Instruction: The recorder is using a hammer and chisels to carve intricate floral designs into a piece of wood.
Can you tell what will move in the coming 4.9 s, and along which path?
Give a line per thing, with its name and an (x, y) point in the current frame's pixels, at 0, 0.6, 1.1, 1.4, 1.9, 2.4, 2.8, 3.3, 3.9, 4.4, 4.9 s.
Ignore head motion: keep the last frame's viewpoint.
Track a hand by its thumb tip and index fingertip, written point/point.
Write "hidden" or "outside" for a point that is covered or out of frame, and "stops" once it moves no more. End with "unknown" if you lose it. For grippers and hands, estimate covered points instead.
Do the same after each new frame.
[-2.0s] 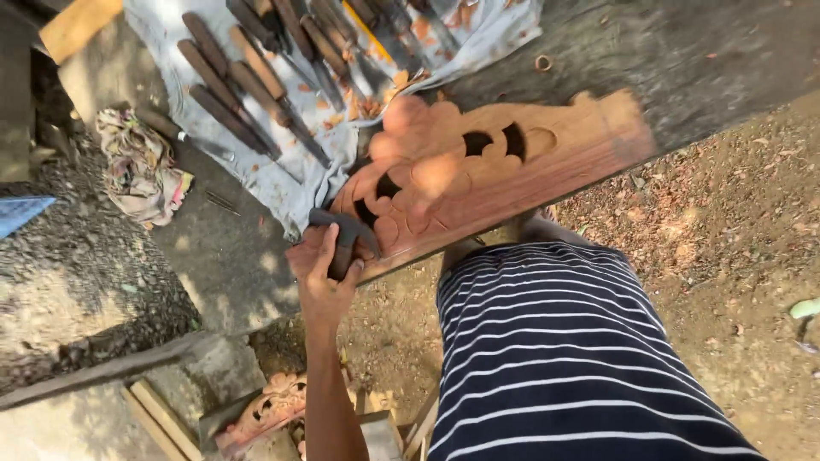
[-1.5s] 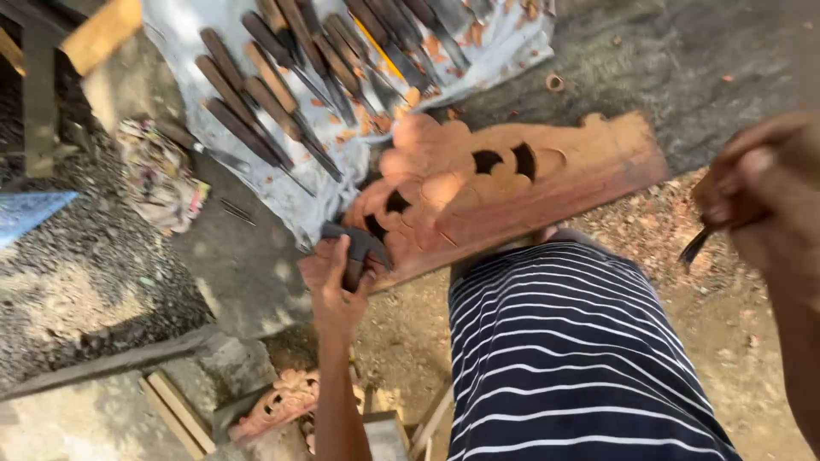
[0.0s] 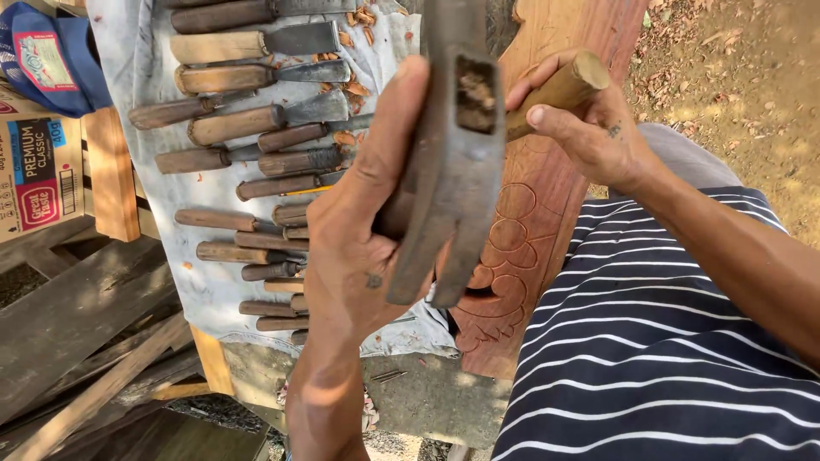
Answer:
claw hammer: (442, 160) (535, 116) (596, 99) (607, 101) (685, 49) (605, 31) (550, 57) (303, 140) (481, 61) (463, 64) (446, 67)
wooden-handled carving chisel: (545, 102) hidden hidden hidden (590, 97) (567, 88) (547, 99) (509, 84) (490, 102) (480, 83) (471, 105)
left hand: (470, 207)/(391, 87) (475, 160)/(462, 44) (522, 160)/(507, 52) (499, 161)/(518, 59) (531, 112)/(588, 16) (517, 90)/outside (503, 61)/(533, 1) (485, 63)/(480, 30) (454, 92)/(456, 34) (438, 93)/(429, 46) (428, 106)/(425, 28)
right hand: (534, 116)/(536, 92) (534, 99)/(526, 66) (552, 131)/(537, 119) (538, 116)/(528, 103) (536, 107)/(536, 91) (535, 119)/(536, 106) (512, 106)/(505, 89) (490, 109)/(486, 95) (480, 121)/(474, 96) (474, 110)/(456, 80) (463, 129)/(446, 115)

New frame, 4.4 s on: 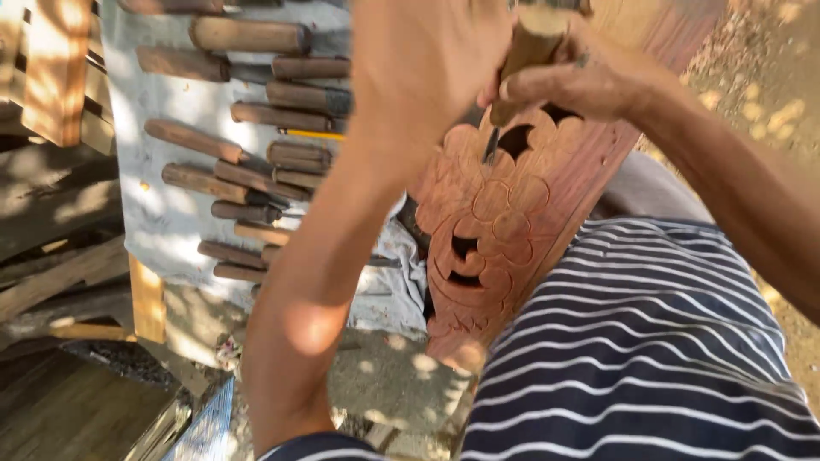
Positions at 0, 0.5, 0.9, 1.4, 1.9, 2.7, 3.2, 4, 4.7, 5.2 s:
claw hammer: (525, 34) (507, 33) (431, 43) (466, 58) (407, 60) (420, 93) (413, 89) (331, 243) (377, 362) (378, 366)
wooden-handled carving chisel: (519, 70) (507, 89) (491, 99) (477, 100) (464, 113) (450, 128) (451, 130) (634, 11) (434, 166) (371, 208)
left hand: (492, 58)/(497, 4) (477, 71)/outside (444, 66)/(438, 15) (430, 76)/(428, 2) (408, 107)/(414, 37) (387, 132)/(382, 53) (396, 120)/(374, 44) (352, 262)/(299, 232) (409, 352)/(355, 350) (415, 356)/(349, 349)
right hand: (508, 96)/(494, 63) (494, 112)/(479, 95) (486, 112)/(467, 93) (473, 115)/(452, 103) (459, 131)/(442, 119) (451, 146)/(437, 139) (450, 125)/(447, 127) outside (399, 189)/(400, 173) (363, 244)/(385, 223)

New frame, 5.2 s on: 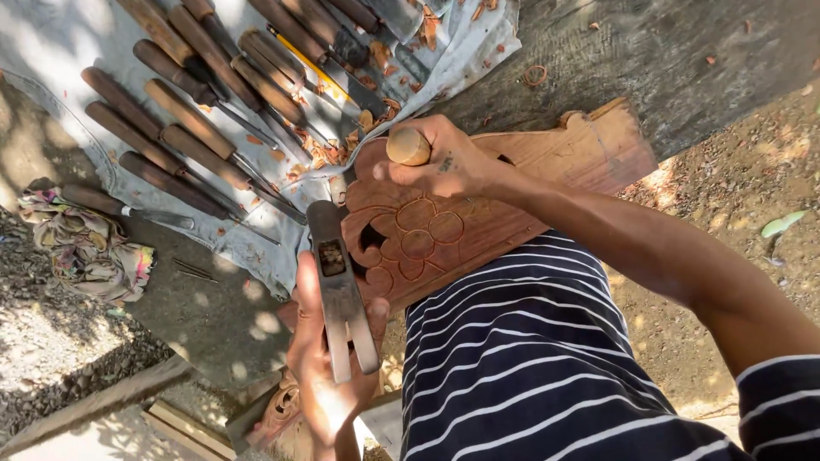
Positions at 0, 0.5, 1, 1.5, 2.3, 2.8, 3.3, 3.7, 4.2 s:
claw hammer: (340, 295) (329, 279) (330, 273) (351, 162) (459, 57) (551, 90) (638, 65) (608, 124) (694, 72)
wooden-handled carving chisel: (409, 149) (408, 148) (402, 158) (405, 168) (462, 135) (507, 129) (527, 131) hidden hidden
left hand: (377, 304)/(321, 263) (376, 289)/(290, 241) (378, 282)/(319, 246) (355, 195)/(333, 126) (445, 135)/(488, 71) (490, 122)/(563, 20) (552, 122)/(643, 22) (548, 151)/(639, 55) (618, 134)/(679, 56)
right hand: (381, 176)/(409, 171) (379, 175)/(412, 175) (377, 186)/(405, 183) (390, 197)/(376, 175) (431, 144)/(448, 147) (474, 122)/(473, 124) (496, 133)/(499, 132) (516, 139)/(520, 147) (518, 154)/(538, 136)

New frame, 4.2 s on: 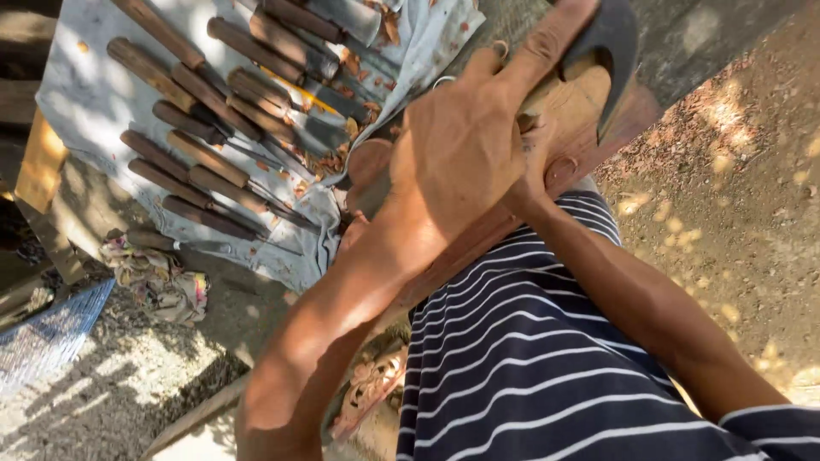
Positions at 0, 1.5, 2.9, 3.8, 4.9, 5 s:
claw hammer: (583, 58) (331, 305) outside outside (492, 413) outside
wooden-handled carving chisel: hidden (573, 200) (409, 370) (415, 379) (441, 369) (442, 368)
left hand: (531, 130)/(560, 47) (352, 308)/(308, 268) (481, 454)/outside (473, 428)/(478, 431) (506, 394)/(514, 400) (495, 427)/(503, 434)
right hand: (486, 152)/(504, 130) (553, 183)/(550, 174) (416, 399)/(400, 387) (416, 399)/(414, 388) (429, 397)/(448, 377) (432, 396)/(452, 371)

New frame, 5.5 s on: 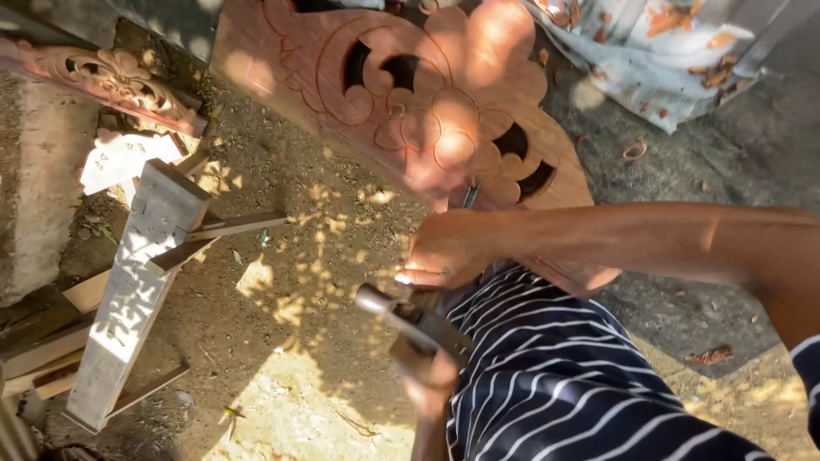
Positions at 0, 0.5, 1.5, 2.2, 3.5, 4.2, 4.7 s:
claw hammer: (416, 327) (434, 332) (497, 344) (442, 322) (426, 416) (438, 404) (444, 445)
wooden-handled carving chisel: (442, 256) (451, 249) (483, 242) (491, 310) (480, 281) (414, 324) (409, 298)
left hand: (438, 337)/(438, 352) (454, 330)/(446, 339) (491, 323)/(476, 320) (462, 344)/(459, 342) (444, 429)/(431, 403) (439, 409)/(421, 412) (426, 382)/(421, 407)
right hand: (405, 283)/(439, 274) (424, 299)/(452, 276) (474, 301)/(492, 270) (475, 312)/(495, 328) (507, 333)/(512, 319) (414, 360)/(427, 335) (425, 346)/(426, 322)

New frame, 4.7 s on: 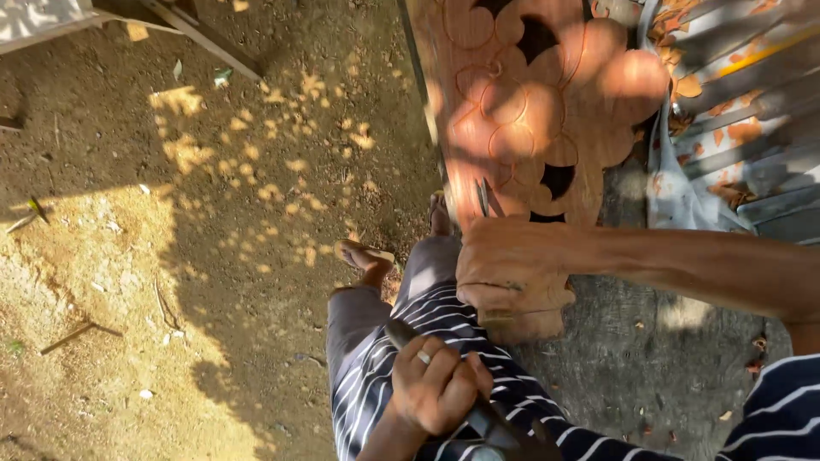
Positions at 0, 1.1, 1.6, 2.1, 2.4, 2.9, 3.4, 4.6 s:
claw hammer: (477, 412) (435, 385) (417, 353) (406, 295) (407, 279) (390, 226) (336, 191) (349, 231)
wooden-handled carving chisel: (495, 262) (476, 233) (468, 235) (476, 222) (477, 207) (525, 249) outside (533, 171)
left hand: (467, 347)/(456, 369) (442, 313)/(446, 327) (441, 304)/(431, 305) (431, 283)/(424, 287) (456, 285)/(441, 268) (416, 253)/(406, 253) (366, 205)/(359, 212) (380, 238)/(367, 243)
right hand: (495, 315)/(501, 293) (456, 275)/(469, 267) (443, 259)/(456, 255) (445, 236)/(459, 233) (450, 227)/(464, 218) (488, 246)/(503, 244) (785, 110)/(811, 72) (505, 195)/(503, 187)

